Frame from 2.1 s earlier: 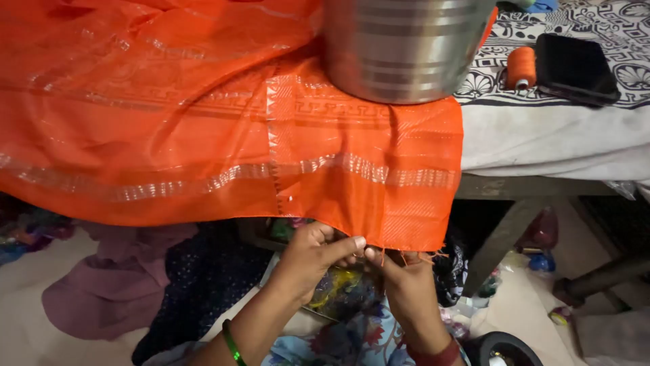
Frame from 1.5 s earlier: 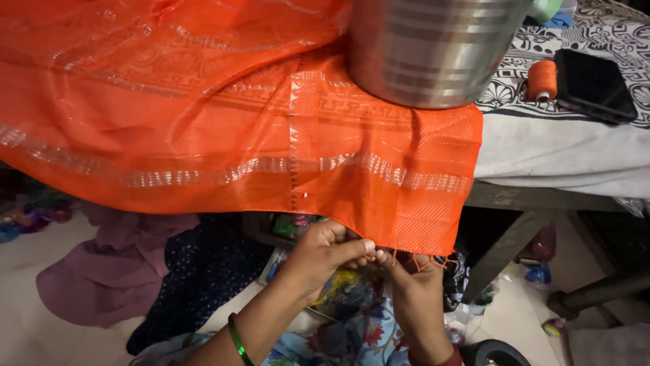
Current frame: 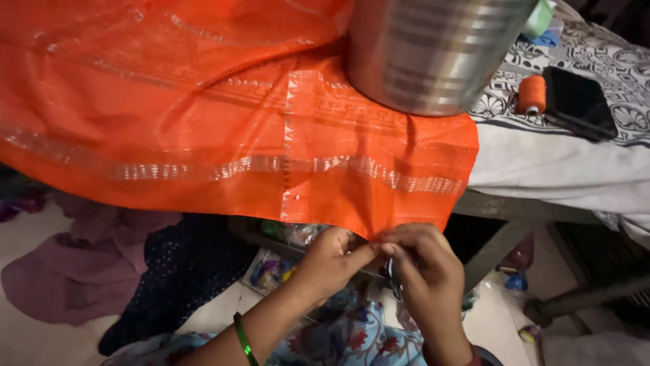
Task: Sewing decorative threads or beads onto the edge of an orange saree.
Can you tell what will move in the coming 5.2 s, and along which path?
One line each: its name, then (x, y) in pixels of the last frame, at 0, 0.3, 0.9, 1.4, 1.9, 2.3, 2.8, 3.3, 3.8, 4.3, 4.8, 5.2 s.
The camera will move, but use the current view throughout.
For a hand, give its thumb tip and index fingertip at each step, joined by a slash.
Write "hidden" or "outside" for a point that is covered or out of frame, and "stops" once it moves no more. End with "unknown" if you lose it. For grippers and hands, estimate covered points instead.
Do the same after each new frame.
needle with orange thread: (380, 244) (390, 278) (367, 318) (381, 263) (352, 252) (366, 259) (370, 259) (366, 266) (384, 282) (425, 277) (363, 307) (361, 257)
left hand: (380, 247)/(385, 246) (372, 262)/(376, 262) (374, 253)/(371, 260) (366, 259)/(369, 264) (356, 256)/(351, 246) (353, 249)/(359, 251) (363, 253)/(366, 256) (357, 255)/(359, 259) (352, 250)/(352, 248) (359, 252)/(357, 254) (358, 257)/(361, 260) (357, 261)/(360, 267)
right hand: (392, 248)/(392, 241) (414, 282)/(410, 276) (371, 344)/(367, 340) (389, 264)/(393, 259) (374, 265)/(362, 246) (383, 258)/(382, 254) (379, 263)/(380, 255) (361, 272)/(356, 267) (400, 304)/(398, 303) (476, 301)/(475, 309) (368, 337)/(368, 335) (371, 260)/(368, 254)

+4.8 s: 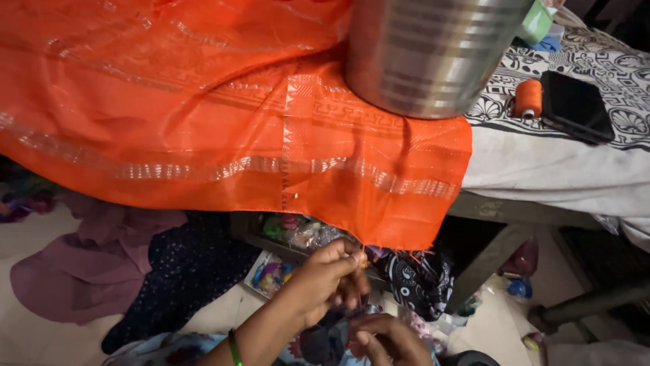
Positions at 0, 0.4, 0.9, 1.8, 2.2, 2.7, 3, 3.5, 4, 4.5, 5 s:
orange saree with silver border: (242, 117) (233, 114) (227, 116) (232, 117) (239, 113) (240, 115) (252, 116) (255, 116) (262, 111) (257, 108) (252, 113)
needle with orange thread: (364, 307) (362, 257) (372, 254) (358, 253) (367, 258) (365, 255) (375, 268) (374, 263) (378, 274) (383, 270) (368, 258)
left hand: (358, 257)/(361, 261) (357, 261)/(360, 267) (358, 264)/(363, 253) (354, 254)/(348, 248) (360, 261)/(355, 260) (359, 259)/(355, 252) (369, 270)/(365, 264) (364, 267)/(362, 266) (368, 272)/(366, 270) (374, 284)/(380, 271) (363, 268)/(357, 259)
right hand: (369, 337)/(369, 335) (371, 260)/(368, 255) (391, 262)/(386, 249) (366, 257)/(366, 243) (379, 259)/(384, 240) (374, 261)/(372, 242) (384, 278)/(380, 265) (390, 266)/(383, 262) (384, 286)/(388, 278) (395, 281)/(398, 270) (377, 266)/(376, 252)

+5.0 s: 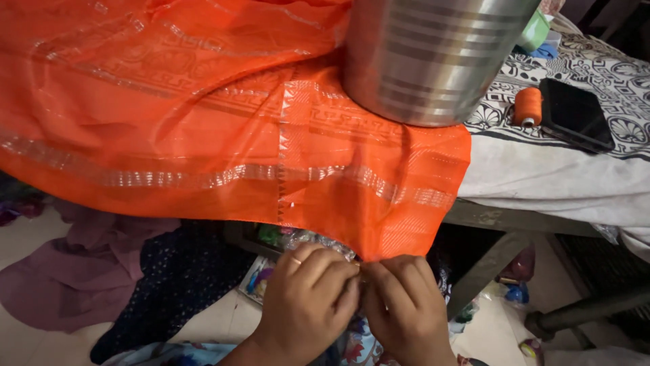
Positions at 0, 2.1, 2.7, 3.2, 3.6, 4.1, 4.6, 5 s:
needle with orange thread: (361, 268) (355, 245) (337, 253) (382, 322) (395, 302) (351, 261) (355, 260) (357, 260)
left hand: (355, 279)/(349, 269) (355, 252)/(355, 252) (335, 255)/(334, 253) (379, 317)/(376, 311) (364, 320)/(364, 315) (343, 250)/(345, 248) (348, 250)/(347, 251) (349, 252)/(348, 253)

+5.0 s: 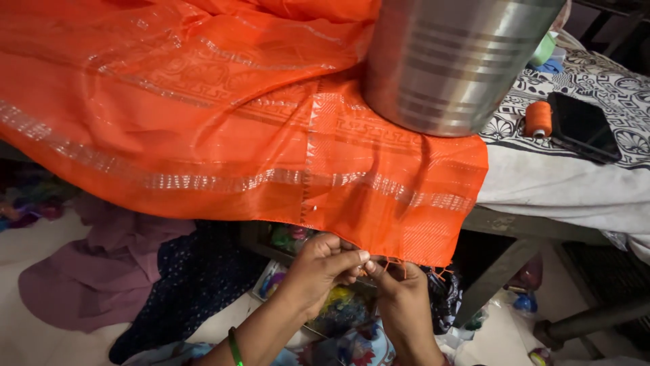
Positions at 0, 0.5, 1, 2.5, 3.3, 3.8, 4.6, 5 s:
orange saree with silver border: (264, 129) (258, 129) (254, 127) (245, 131) (245, 129) (243, 130) (238, 132) (245, 131)
needle with orange thread: (369, 261) (385, 260) (371, 284) (397, 270) (377, 280) (372, 262) (363, 257) (366, 257)
left hand: (361, 254)/(360, 255) (364, 256)/(362, 255) (368, 262)/(369, 262) (365, 252)/(362, 244) (362, 275)/(367, 272) (367, 270)/(366, 272) (354, 266)/(354, 266) (353, 260)/(355, 263)
right hand: (371, 265)/(369, 253) (387, 269)/(396, 258) (378, 292)/(374, 286) (409, 278)/(408, 268) (390, 288)/(387, 283) (380, 271)/(382, 259) (370, 256)/(373, 254) (375, 255)/(374, 258)

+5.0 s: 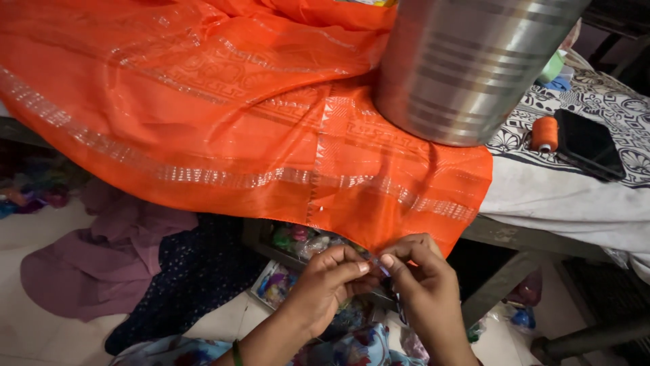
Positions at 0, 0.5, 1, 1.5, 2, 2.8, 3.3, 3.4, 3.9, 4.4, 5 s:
needle with orange thread: (376, 261) (371, 260) (372, 260) (370, 260) (371, 267) (393, 277) (388, 274) (386, 272) (377, 290) (381, 271) (386, 263)
left hand: (362, 263)/(364, 266) (370, 272)/(362, 276) (367, 271)/(366, 271) (362, 267)/(364, 269) (365, 261)/(366, 266) (362, 254)/(358, 257) (365, 281)/(362, 281) (366, 280)/(362, 280) (358, 248)/(349, 252) (362, 267)/(363, 267) (380, 270)/(384, 257)
right hand: (385, 259)/(384, 262) (377, 263)/(376, 263) (382, 260)/(378, 259) (378, 261)/(377, 260) (380, 269)/(375, 257) (404, 293)/(408, 276) (404, 282)/(402, 261) (399, 283)/(391, 273) (382, 300)/(381, 301) (394, 282)/(390, 276) (391, 277)/(391, 265)

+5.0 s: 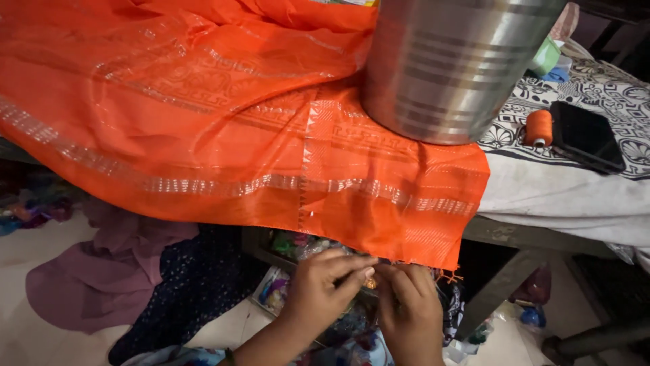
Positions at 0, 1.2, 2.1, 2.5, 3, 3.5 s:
needle with orange thread: (376, 265) (368, 267) (375, 273) (386, 285) (375, 269) (365, 266)
left hand: (369, 273)/(373, 260) (361, 267)/(356, 265) (362, 272)/(359, 271) (376, 287)/(376, 280) (371, 284)/(369, 276) (360, 274)/(354, 264)
right hand: (382, 280)/(381, 268) (381, 271)/(381, 264) (392, 275)/(386, 273) (384, 294)/(391, 287) (382, 276)/(392, 255) (375, 272)/(377, 261)

